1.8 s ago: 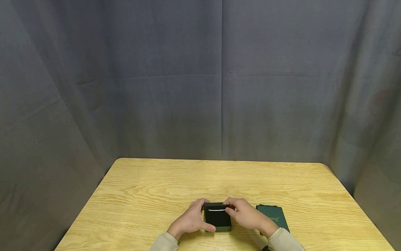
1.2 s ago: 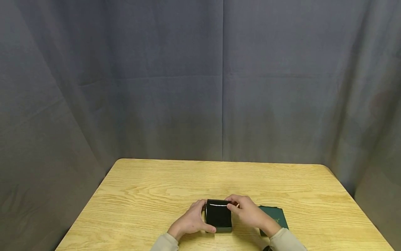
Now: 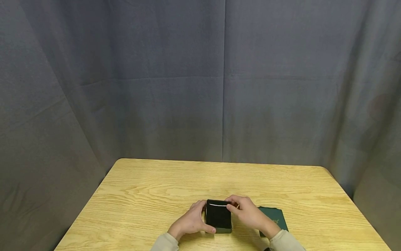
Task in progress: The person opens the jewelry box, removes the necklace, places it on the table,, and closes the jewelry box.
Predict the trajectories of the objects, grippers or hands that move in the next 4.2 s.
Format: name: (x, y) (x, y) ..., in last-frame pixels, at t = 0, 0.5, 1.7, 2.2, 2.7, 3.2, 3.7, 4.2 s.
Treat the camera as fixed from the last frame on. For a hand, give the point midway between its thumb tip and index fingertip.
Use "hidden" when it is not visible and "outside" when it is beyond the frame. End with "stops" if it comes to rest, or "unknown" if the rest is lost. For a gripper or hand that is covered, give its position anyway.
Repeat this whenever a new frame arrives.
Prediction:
thin silver chain necklace: (219, 206) (219, 204) (220, 204) (219, 203) (219, 201) (219, 201) (220, 199) (220, 198)
left hand: (215, 210) (214, 209) (214, 209) (213, 208) (214, 208) (213, 208) (213, 206) (215, 200)

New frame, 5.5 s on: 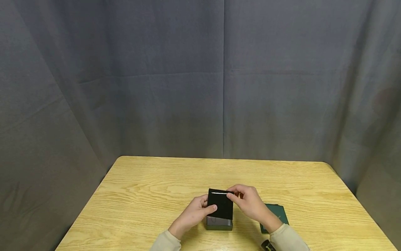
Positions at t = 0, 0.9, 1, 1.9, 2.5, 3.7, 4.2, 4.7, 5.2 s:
thin silver chain necklace: (221, 193) (223, 192) (223, 193) (226, 189) (226, 189) (230, 186) (233, 184) (235, 182) (238, 182)
right hand: (226, 190) (228, 190) (228, 191) (232, 187) (233, 186) (235, 181) (238, 177) (241, 175) (244, 174)

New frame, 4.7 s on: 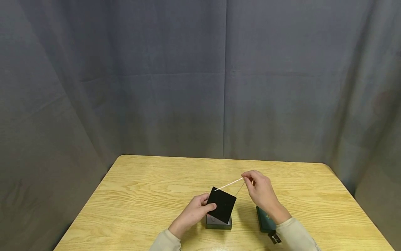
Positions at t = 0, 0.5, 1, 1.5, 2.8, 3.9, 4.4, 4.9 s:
thin silver chain necklace: (235, 182) (237, 182) (239, 182) (239, 182) (236, 191) (238, 193) (240, 195) (242, 191)
right hand: (241, 174) (244, 174) (246, 174) (247, 174) (240, 177) (240, 187) (244, 188) (248, 181)

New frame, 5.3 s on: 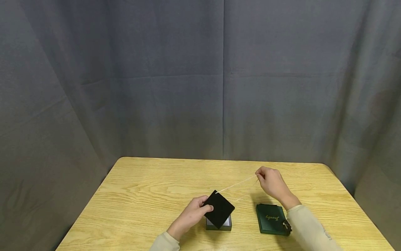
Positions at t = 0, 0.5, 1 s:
right hand: (254, 171) (259, 165) (265, 160)

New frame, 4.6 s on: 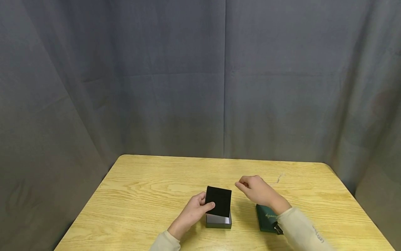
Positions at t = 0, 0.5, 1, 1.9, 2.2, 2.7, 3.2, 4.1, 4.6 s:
black foam insert pad: (218, 202) (219, 201) (219, 201) (222, 196) (224, 193) (225, 194) (225, 198) (224, 203) (223, 206)
left hand: (216, 194) (216, 194) (216, 193) (213, 192) (211, 192) (212, 204) stops
right hand: (235, 183) (229, 186) (224, 190) (229, 189) (231, 187) (231, 187) (233, 190) (231, 195) (230, 197)

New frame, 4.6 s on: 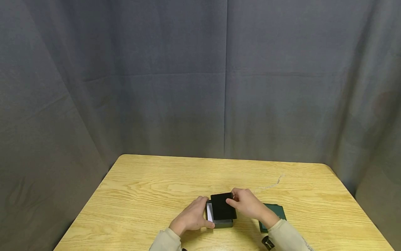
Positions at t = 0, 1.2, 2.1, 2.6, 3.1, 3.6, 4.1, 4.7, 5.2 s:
right hand: (230, 197) (229, 197) (225, 201) (224, 202) (222, 202) (222, 200) (221, 201) stops

